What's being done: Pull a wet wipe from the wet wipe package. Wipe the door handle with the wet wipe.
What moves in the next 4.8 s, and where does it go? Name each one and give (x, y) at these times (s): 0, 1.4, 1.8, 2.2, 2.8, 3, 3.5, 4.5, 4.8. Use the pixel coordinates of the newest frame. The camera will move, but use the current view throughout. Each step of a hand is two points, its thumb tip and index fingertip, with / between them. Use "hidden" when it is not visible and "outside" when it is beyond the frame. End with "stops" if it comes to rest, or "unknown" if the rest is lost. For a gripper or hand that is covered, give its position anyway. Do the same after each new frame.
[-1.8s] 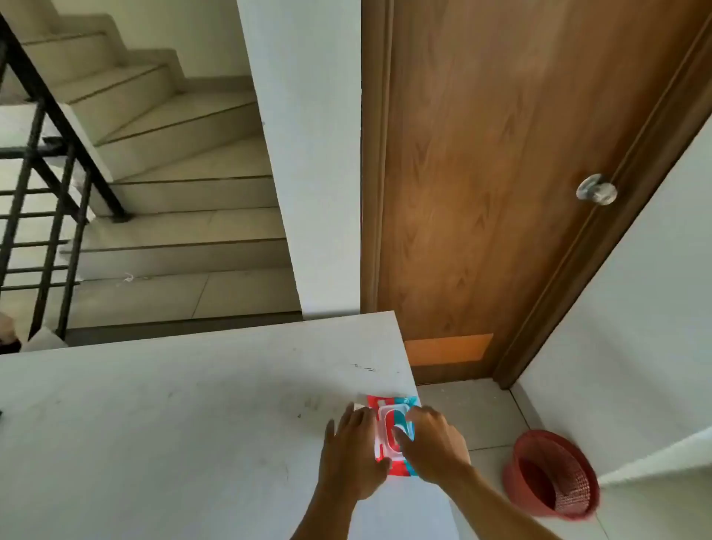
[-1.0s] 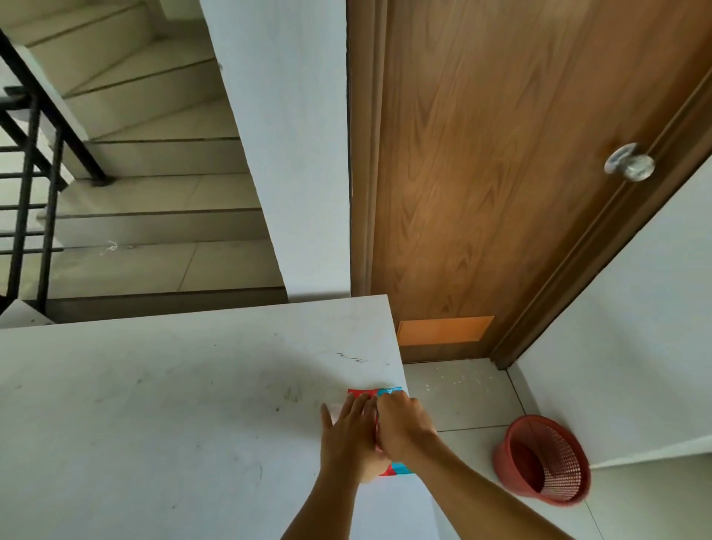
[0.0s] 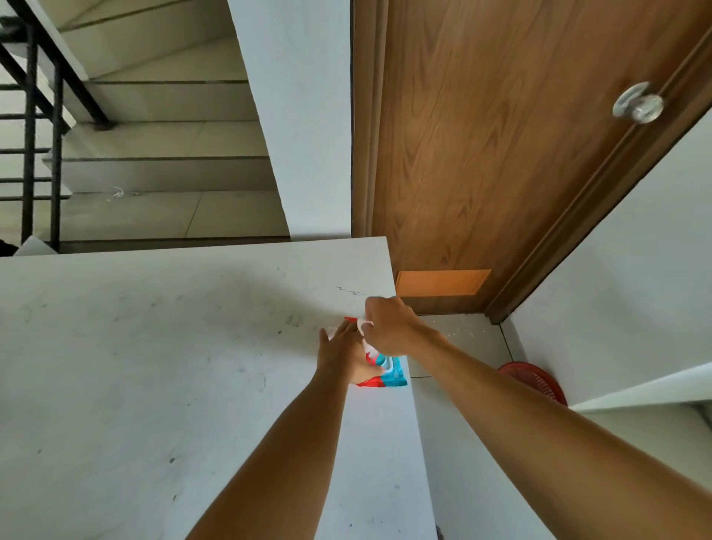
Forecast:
white wet wipe: (365, 328) (638, 227) (685, 172) (675, 142) (663, 100) (658, 96) (633, 105) (649, 108) (649, 104)
left hand: (390, 361)/(369, 327) (609, 212)/(617, 209) (663, 153)/(688, 149) (661, 138)/(668, 122) (637, 110)/(650, 85) (633, 106)/(646, 80) (619, 125)/(628, 107) (624, 97)/(640, 87) (620, 100)/(640, 90)
right hand: (361, 321)/(364, 318) (681, 195)/(657, 210) outside/(711, 152) (696, 137)/(711, 136) (680, 93)/(697, 84) (679, 86)/(690, 75) (627, 102)/(651, 89) (661, 91)/(626, 101) (633, 99)/(639, 105)

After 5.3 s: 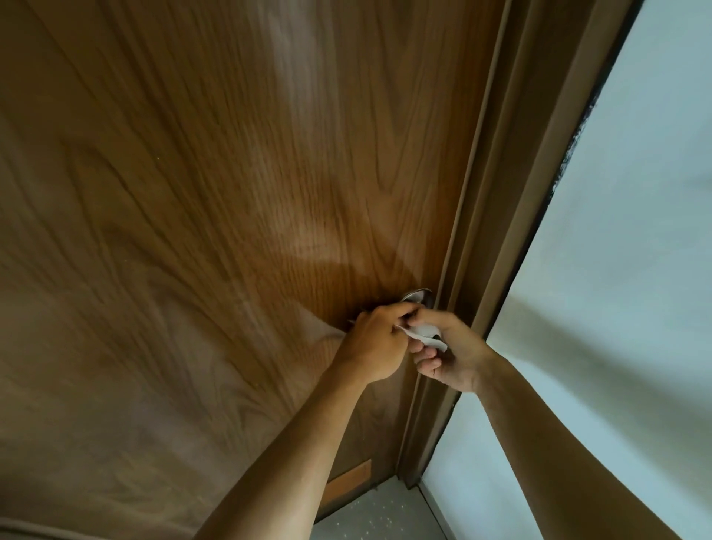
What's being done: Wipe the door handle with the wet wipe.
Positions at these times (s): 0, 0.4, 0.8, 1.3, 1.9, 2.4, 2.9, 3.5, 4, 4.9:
white wet wipe: (426, 334) (430, 327) (434, 342) (415, 312) (419, 335) (415, 314) (425, 338) (421, 318) (421, 331) (459, 337)
left hand: (399, 324)/(420, 299) (399, 323)/(417, 303) (394, 327)/(419, 302) (394, 323)/(414, 306) (386, 328)/(379, 323) (363, 346)/(348, 272) (356, 345)/(349, 271) (357, 343)/(349, 271) (357, 343)/(349, 270) (362, 347)/(350, 267)
right hand: (407, 322)/(403, 333) (429, 308)/(410, 333) (438, 307)/(418, 351) (405, 339)/(427, 310) (407, 313)/(405, 335) (399, 320)/(409, 304) (415, 311)/(408, 337) (405, 341)/(432, 312) (409, 319)/(405, 335) (470, 345)/(456, 360)

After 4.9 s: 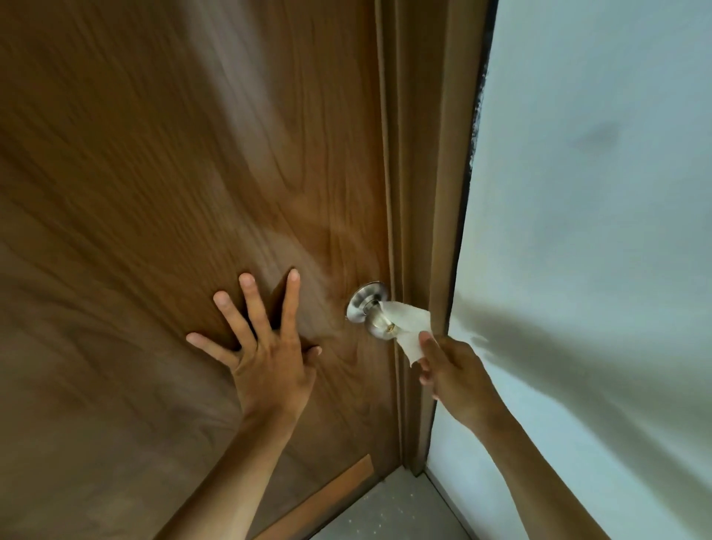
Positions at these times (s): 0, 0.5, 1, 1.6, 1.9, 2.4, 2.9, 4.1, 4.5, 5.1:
white wet wipe: (411, 327) (403, 395) (386, 296) (365, 325) (393, 344) (384, 328) (375, 315) (372, 325) (375, 316) (380, 328)
right hand: (420, 334)/(411, 350) (421, 372)/(424, 365) (358, 314)/(360, 300) (352, 306)/(371, 291) (362, 335)/(374, 323) (353, 317)/(354, 331) (356, 312)/(379, 303) (376, 319)/(382, 305) (387, 308)/(392, 308) (383, 323)/(361, 326)

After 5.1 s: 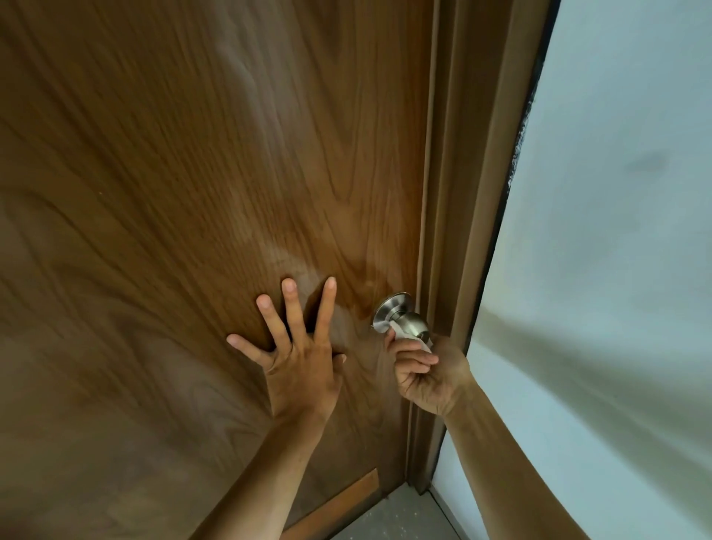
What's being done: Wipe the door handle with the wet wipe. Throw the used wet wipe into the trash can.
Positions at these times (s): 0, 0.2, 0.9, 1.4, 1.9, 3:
white wet wipe: (407, 337) (404, 321) (395, 337) (408, 342) (416, 356) outside
left hand: (342, 351)/(321, 280) (342, 350)/(321, 280) (343, 351)/(320, 281) (340, 353)/(319, 282) (402, 379)/(392, 325) outside
right hand: (409, 333)/(390, 334) (412, 299)/(399, 330) (391, 310)/(388, 338) (417, 311)/(414, 347) (408, 357)/(417, 384) outside

